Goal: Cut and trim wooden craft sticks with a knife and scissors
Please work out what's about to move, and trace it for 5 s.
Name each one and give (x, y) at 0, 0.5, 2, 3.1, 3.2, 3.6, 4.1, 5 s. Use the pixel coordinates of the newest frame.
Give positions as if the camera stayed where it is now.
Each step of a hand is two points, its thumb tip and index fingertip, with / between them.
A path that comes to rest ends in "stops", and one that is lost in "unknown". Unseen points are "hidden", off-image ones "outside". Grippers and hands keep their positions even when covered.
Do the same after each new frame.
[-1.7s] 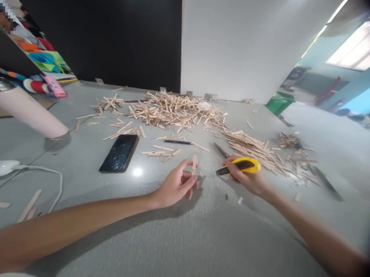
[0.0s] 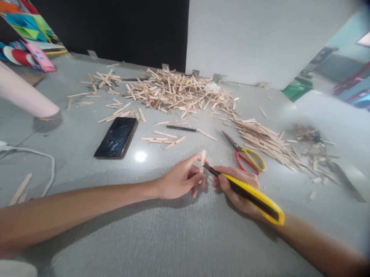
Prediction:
yellow utility knife: (247, 193) (249, 190) (245, 191) (243, 186) (242, 187) (242, 189) (246, 197) (222, 193)
scissors with red and yellow handles: (244, 152) (244, 152) (244, 152) (244, 152) (244, 152) (244, 152) (244, 152) (235, 153)
wooden craft stick: (202, 161) (203, 161) (201, 162) (202, 160) (202, 160) (201, 159) (200, 154) (204, 158)
left hand: (208, 172)/(208, 169) (209, 173)/(208, 170) (205, 174)/(204, 172) (204, 174)/(205, 170) (203, 174)/(205, 169) (208, 172)/(204, 169) (205, 169)/(204, 159) (202, 132)/(191, 145)
right hand: (220, 177)/(213, 172) (219, 175)/(213, 171) (217, 174)/(209, 172) (216, 171)/(210, 168) (215, 172)/(209, 167) (214, 173)/(209, 168) (221, 174)/(219, 166) (236, 161)/(241, 164)

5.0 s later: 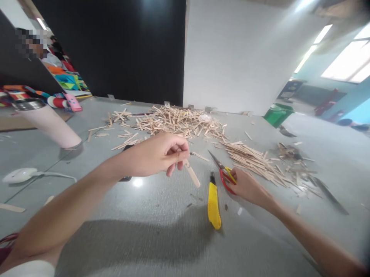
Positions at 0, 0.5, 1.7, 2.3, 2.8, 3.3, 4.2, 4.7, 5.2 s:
scissors with red and yellow handles: (224, 172) (233, 211) (224, 227) (233, 216) (233, 213) (235, 215) (233, 217) (232, 220) (236, 220)
wooden craft stick: (193, 175) (177, 175) (174, 188) (194, 158) (194, 158) (193, 161) (197, 157) stops
left hand: (191, 157)/(184, 166) (182, 159)/(172, 171) (181, 172)/(171, 183) (194, 174)/(198, 169) (190, 171)/(193, 170) (190, 175)/(194, 173) (200, 172)/(202, 167) (202, 174)/(202, 170) (194, 173)/(197, 172)
right hand: (227, 179)/(232, 182) (228, 207)/(235, 242) (212, 229)/(239, 255) (218, 208)/(247, 251) (227, 201)/(243, 253) (227, 202)/(246, 255) (220, 210)/(247, 259) (219, 212)/(233, 253) (219, 214)/(241, 262)

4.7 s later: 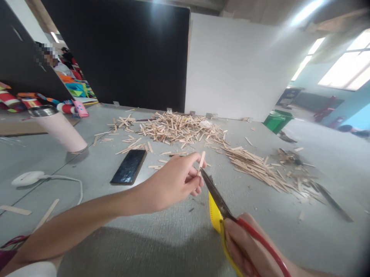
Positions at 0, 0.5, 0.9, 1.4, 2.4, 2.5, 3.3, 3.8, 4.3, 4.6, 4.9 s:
scissors with red and yellow handles: (234, 224) (238, 224) (236, 223) (235, 220) (235, 221) (235, 221) (234, 218) (239, 214) (235, 223) (234, 222) (230, 220)
wooden craft stick: (201, 163) (201, 163) (198, 160) (200, 163) (200, 164) (200, 164) (196, 167) (192, 160) (198, 166) (196, 168) (194, 171)
left hand: (205, 178)/(205, 174) (197, 176)/(200, 176) (195, 174)/(201, 174) (197, 178)/(199, 178) (196, 178)/(200, 177) (197, 178)/(201, 177) (187, 178)/(195, 180) (188, 170)/(191, 173) (194, 178)/(198, 178) (191, 178)/(200, 180) (186, 179)/(195, 182)
right hand: (221, 216)/(236, 258) (222, 217)/(244, 266) (228, 219)/(241, 267) (229, 213)/(248, 267) (220, 215)/(248, 265) (220, 214)/(246, 265) (226, 205)/(249, 255) (234, 201)/(245, 251) (227, 213)/(251, 269) (224, 214)/(252, 265) (215, 216)/(247, 258)

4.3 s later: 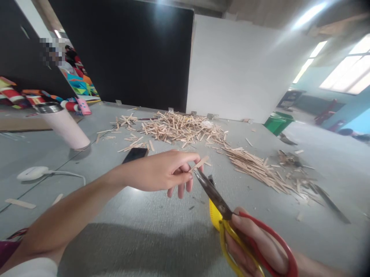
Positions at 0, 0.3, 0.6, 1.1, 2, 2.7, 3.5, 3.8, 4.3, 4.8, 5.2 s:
scissors with red and yellow handles: (235, 221) (234, 220) (230, 217) (228, 212) (234, 216) (234, 221) (233, 224) (232, 225) (235, 223) (233, 226) (231, 224)
wooden craft stick: (199, 164) (197, 166) (195, 169) (192, 169) (199, 162) (199, 160) (200, 162) (201, 163) (195, 168) (194, 169) (191, 173)
left hand: (196, 175)/(199, 176) (193, 176)/(201, 178) (188, 177)/(197, 180) (181, 172)/(188, 177) (196, 174)/(196, 170) (203, 176)/(200, 168) (208, 178)/(206, 169) (209, 180)/(208, 172) (193, 180)/(199, 177) (185, 188)/(203, 181) (176, 185)/(199, 185)
right hand: (227, 210)/(249, 265) (224, 211)/(250, 261) (215, 213)/(246, 254) (223, 201)/(241, 241) (227, 207)/(246, 259) (220, 216)/(244, 266) (218, 221)/(242, 267) (220, 221)/(238, 261) (221, 214)/(248, 261) (223, 225)/(246, 270) (225, 223)/(245, 266)

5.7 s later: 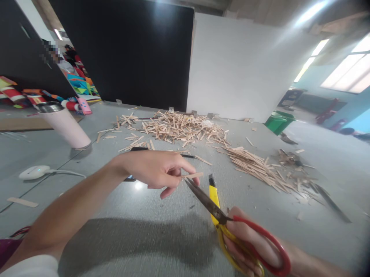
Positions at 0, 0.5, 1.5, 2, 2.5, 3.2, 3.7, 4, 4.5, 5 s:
yellow utility knife: (214, 200) (214, 200) (214, 200) (214, 200) (214, 200) (222, 204) (222, 203) (224, 203) (224, 206) (188, 276)
scissors with red and yellow handles: (230, 224) (229, 225) (227, 219) (233, 188) (232, 184) stops
wooden craft stick: (191, 176) (188, 183) (187, 183) (195, 154) (193, 164) (188, 164) (190, 162) (183, 145) (168, 140) (176, 142)
left hand: (179, 185)/(200, 189) (180, 190)/(193, 200) (182, 189)/(184, 202) (191, 158)/(187, 159) (196, 165)/(189, 167) (191, 167)/(187, 169) (195, 166)/(185, 171) (187, 149)/(186, 159) (180, 144)/(173, 147) (182, 149)/(182, 153)
right hand: (222, 222)/(245, 264) (221, 224)/(239, 261) (215, 221)/(244, 249) (222, 193)/(243, 201) (236, 185)/(232, 183) (220, 193)/(214, 186) (218, 193)/(217, 187) (218, 192)/(220, 188) (218, 194)/(219, 190) (199, 276)/(209, 270)

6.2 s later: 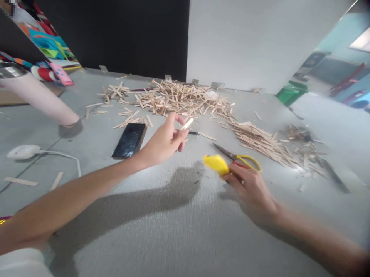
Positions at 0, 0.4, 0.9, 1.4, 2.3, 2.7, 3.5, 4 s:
yellow utility knife: (219, 165) (243, 190) (255, 192) (248, 202) (243, 201) (243, 199) (241, 197) (242, 203)
wooden craft stick: (186, 125) (202, 168) (199, 160) (202, 167) stops
left hand: (188, 132)/(187, 130) (208, 172)/(202, 171) (208, 166)/(204, 166) (209, 176)/(208, 174) (208, 179)/(205, 180) (209, 178)/(205, 178) (208, 176)/(208, 175) (206, 183)/(206, 179)
right hand: (225, 173)/(224, 179) (217, 171)/(215, 171) (227, 170)/(219, 167) (217, 181)/(214, 177) (214, 178)/(209, 179) stops

